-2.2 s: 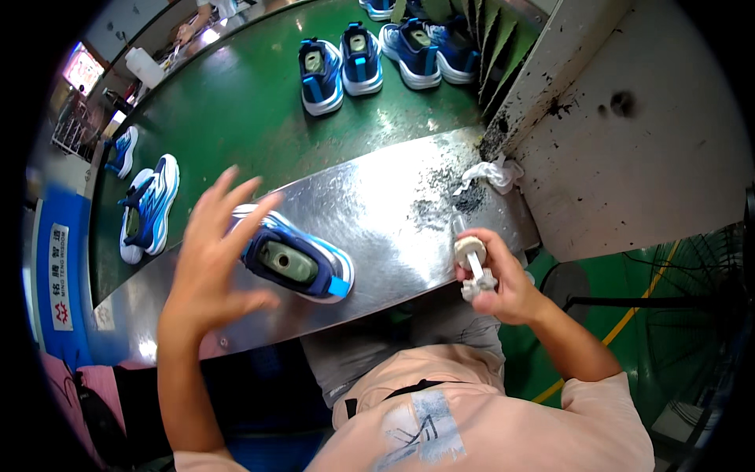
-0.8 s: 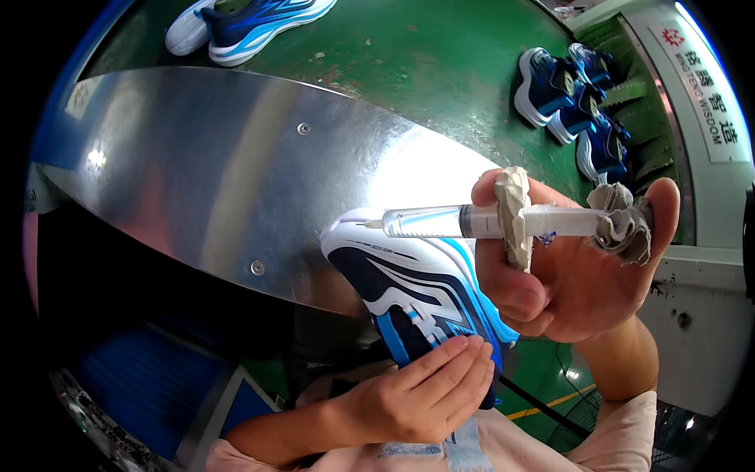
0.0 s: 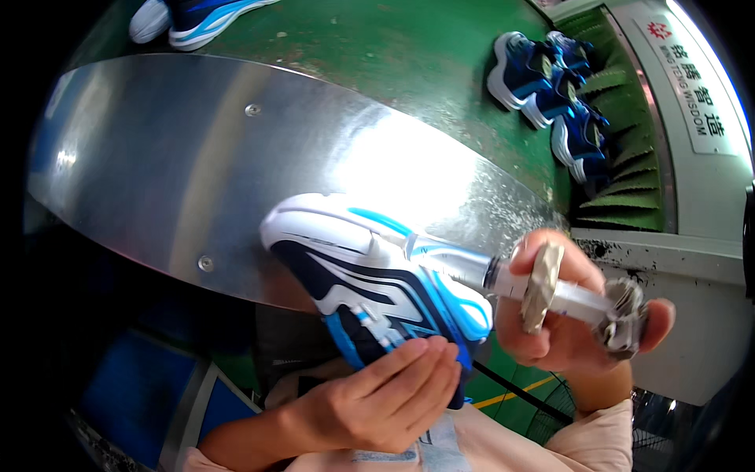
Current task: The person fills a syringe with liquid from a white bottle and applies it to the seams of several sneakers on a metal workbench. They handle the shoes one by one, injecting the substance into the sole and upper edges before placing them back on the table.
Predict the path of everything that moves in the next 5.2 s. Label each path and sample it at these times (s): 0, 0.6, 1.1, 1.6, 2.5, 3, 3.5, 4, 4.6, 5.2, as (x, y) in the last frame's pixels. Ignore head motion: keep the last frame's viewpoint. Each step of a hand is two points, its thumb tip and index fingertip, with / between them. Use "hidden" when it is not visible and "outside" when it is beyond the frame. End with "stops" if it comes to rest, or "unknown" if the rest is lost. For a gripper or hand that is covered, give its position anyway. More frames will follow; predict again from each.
clear syringe with taped grips: (525, 287) (537, 362) (534, 343) (527, 348) (520, 378) (501, 263) (547, 351) (547, 361) (533, 349) (544, 307)
blue and white sneaker: (377, 283) (415, 301) (448, 304) (477, 291) (492, 318) (420, 316) (376, 333) (391, 325) (436, 259) (486, 47)
left hand: (434, 392)/(446, 372) (432, 365)/(444, 348) (450, 370)/(449, 323) (457, 333)/(484, 274) (521, 262)/(505, 219) (415, 350)/(449, 337) (370, 381)/(381, 397) (374, 363)/(395, 362) (406, 290)/(439, 208) (479, 52)/(473, 5)
right hand: (683, 306)/(479, 259) (620, 379)/(515, 347) (596, 348)/(511, 335) (584, 368)/(494, 335) (538, 445)/(505, 359) (572, 243)/(507, 257) (647, 361)/(514, 339) (605, 378)/(543, 351) (564, 400)/(509, 330) (533, 376)/(536, 295)

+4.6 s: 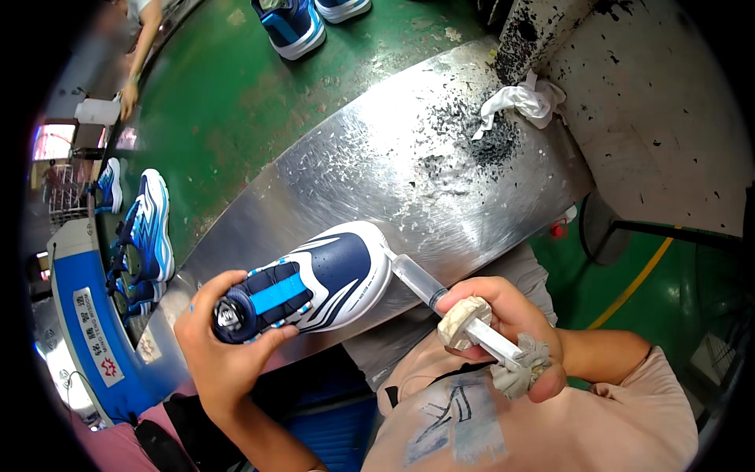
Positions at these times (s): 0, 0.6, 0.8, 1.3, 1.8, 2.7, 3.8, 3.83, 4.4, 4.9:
clear syringe with taped grips: (458, 316) (491, 210) (495, 192) (492, 193) (496, 201) (512, 232) (191, 355) (196, 353) (337, 381) (455, 327)
blue and white sneaker: (307, 283) (203, 104) (241, 59) (250, 53) stops
blue and white sneaker: (146, 230) (146, 230) (146, 230) (162, 217) (203, 273) (308, 317) (319, 318) (318, 318) (314, 325) (316, 328)
left hand: (291, 330)/(242, 279) (201, 119)/(173, 103) (240, 53)/(211, 48) (158, 242)/(142, 249) (231, 287)/(217, 304) (328, 354)/(320, 345) (355, 388)/(348, 379) (355, 388)/(349, 379) (344, 378)/(334, 371) (344, 385)/(303, 354)
right hand: (552, 395)/(436, 292) (517, 339)/(479, 195) (494, 294)/(494, 187) (482, 247)/(485, 174) (473, 182)/(461, 125) (536, 274)/(476, 182) (83, 390)/(197, 325) (85, 398)/(200, 324) outside/(349, 348) (652, 303)/(433, 311)

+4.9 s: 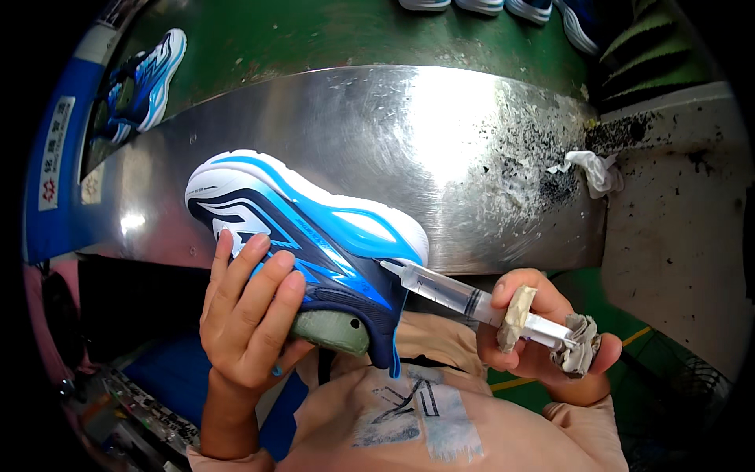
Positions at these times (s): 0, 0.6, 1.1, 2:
clear syringe with taped grips: (498, 312) (520, 283) (541, 297) (461, 208)
blue and white sneaker: (313, 250) (348, 215) (417, 255) (336, 272)
left hand: (326, 329)/(296, 273) (328, 273)/(319, 175) (402, 236)/(383, 160) (347, 328)/(374, 291)
right hand: (655, 348)/(475, 289) (617, 312)/(468, 260) (608, 342)/(494, 268) (559, 185)/(458, 194)

